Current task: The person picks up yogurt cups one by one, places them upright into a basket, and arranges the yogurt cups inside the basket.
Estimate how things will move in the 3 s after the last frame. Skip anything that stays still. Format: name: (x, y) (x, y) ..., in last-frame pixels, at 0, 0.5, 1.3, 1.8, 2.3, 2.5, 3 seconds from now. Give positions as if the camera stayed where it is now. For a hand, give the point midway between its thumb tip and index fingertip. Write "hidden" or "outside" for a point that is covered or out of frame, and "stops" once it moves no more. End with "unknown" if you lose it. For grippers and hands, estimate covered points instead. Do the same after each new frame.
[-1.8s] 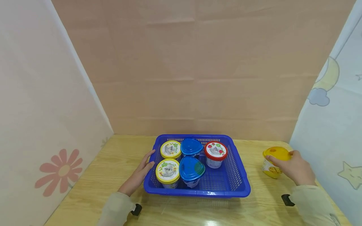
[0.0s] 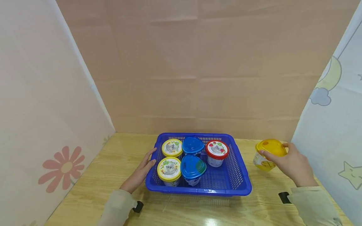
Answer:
yogurt cup with solid yellow lid: (268, 154) (263, 150) (247, 149) (233, 153) (225, 161) (224, 164) hidden
right hand: (282, 149) (275, 146) (258, 145) (240, 149) (230, 160) (228, 162) unknown

